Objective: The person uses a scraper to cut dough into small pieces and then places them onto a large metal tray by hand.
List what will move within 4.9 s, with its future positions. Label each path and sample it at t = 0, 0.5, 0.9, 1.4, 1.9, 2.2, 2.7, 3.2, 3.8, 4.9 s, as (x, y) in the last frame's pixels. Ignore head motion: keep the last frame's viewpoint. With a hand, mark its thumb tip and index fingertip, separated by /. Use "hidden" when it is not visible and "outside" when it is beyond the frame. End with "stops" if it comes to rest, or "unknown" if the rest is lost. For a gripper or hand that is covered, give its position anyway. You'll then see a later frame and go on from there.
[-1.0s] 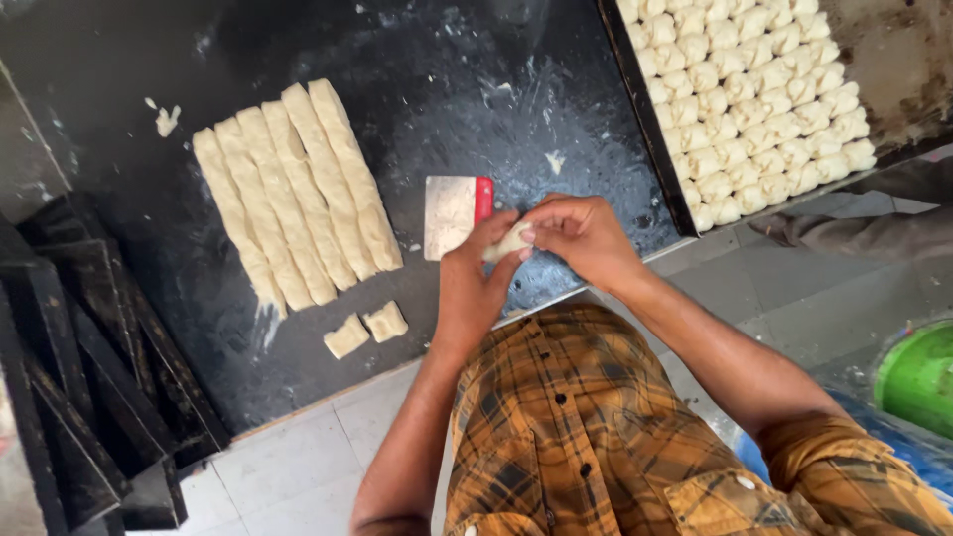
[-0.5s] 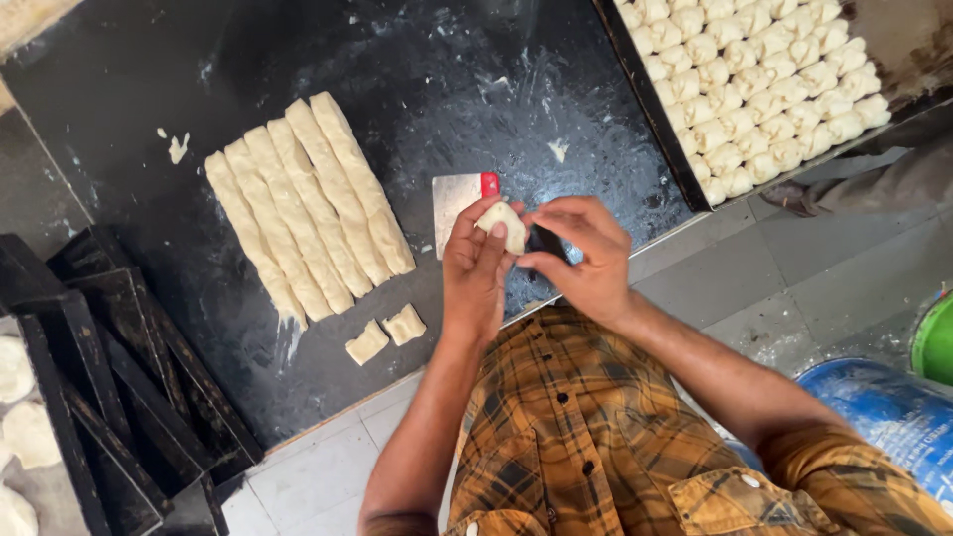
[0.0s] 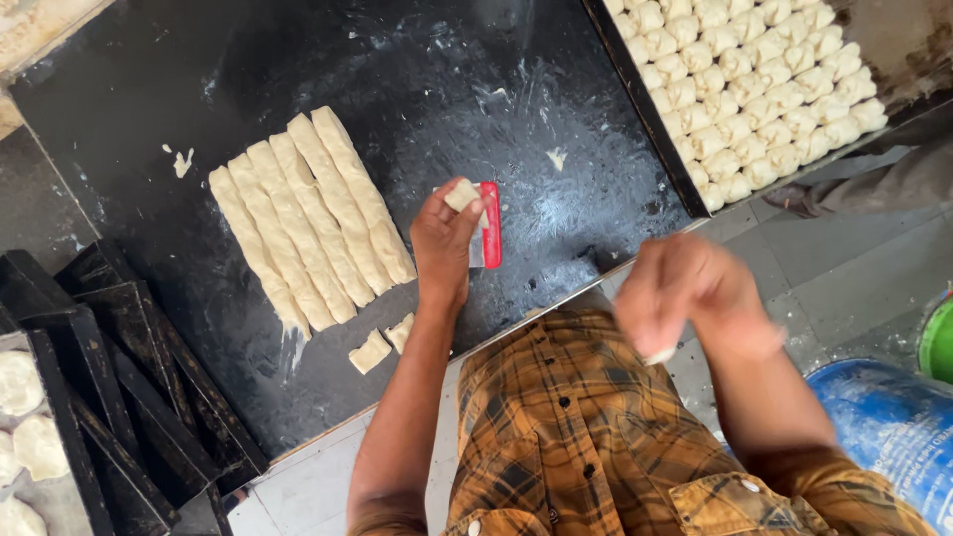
small dough piece: (462, 195) (564, 192) (659, 140) outside hidden hidden hidden hidden hidden hidden
small dough piece: (401, 333) (401, 333) (401, 333) (401, 333) (401, 333) (389, 298) (425, 286) (428, 258) (446, 269) (480, 260)
tiny ragged dough scrap: (557, 158) (557, 158) (557, 158) (557, 158) (557, 158) (557, 158) (525, 125) hidden hidden hidden
left hand: (476, 198)/(468, 176) (560, 210)/(572, 174) (650, 150)/(636, 109) (643, 153)/(625, 127) (373, 287)/(371, 271) (284, 349)/(286, 336) (405, 293)/(410, 283) (420, 266)/(420, 251) (440, 275)/(435, 249) (475, 274)/(472, 245)
right hand: (550, 249)/(548, 227) (571, 218)/(565, 200) (692, 149)/(648, 103) outside (504, 175)/(492, 169) (383, 306)/(382, 292) (519, 142)/(521, 127) (492, 163)/(487, 155) (456, 263)/(437, 253) (485, 255)/(475, 243)

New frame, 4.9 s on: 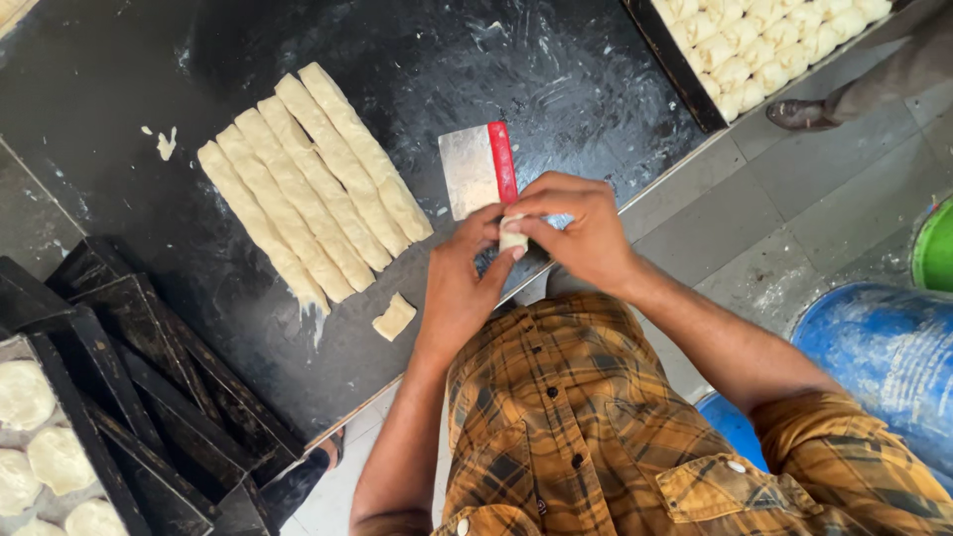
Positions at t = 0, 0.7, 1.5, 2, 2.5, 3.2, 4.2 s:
small dough piece: (512, 235) (609, 177) outside hidden hidden hidden hidden
small dough piece: (393, 317) (393, 317) (393, 317) (393, 317) (390, 316) (320, 388) (439, 278)
left hand: (514, 250)/(508, 219) (621, 181)/(625, 148) (615, 145)/(602, 127) (433, 245)/(437, 233) (344, 352)/(342, 341) (316, 385)/(326, 362) (445, 270)/(427, 229)
right hand: (523, 228)/(512, 216) (659, 139)/(599, 109) outside (426, 92)/(410, 61) (417, 312)/(411, 295) (324, 334)/(307, 320) (445, 259)/(427, 247)

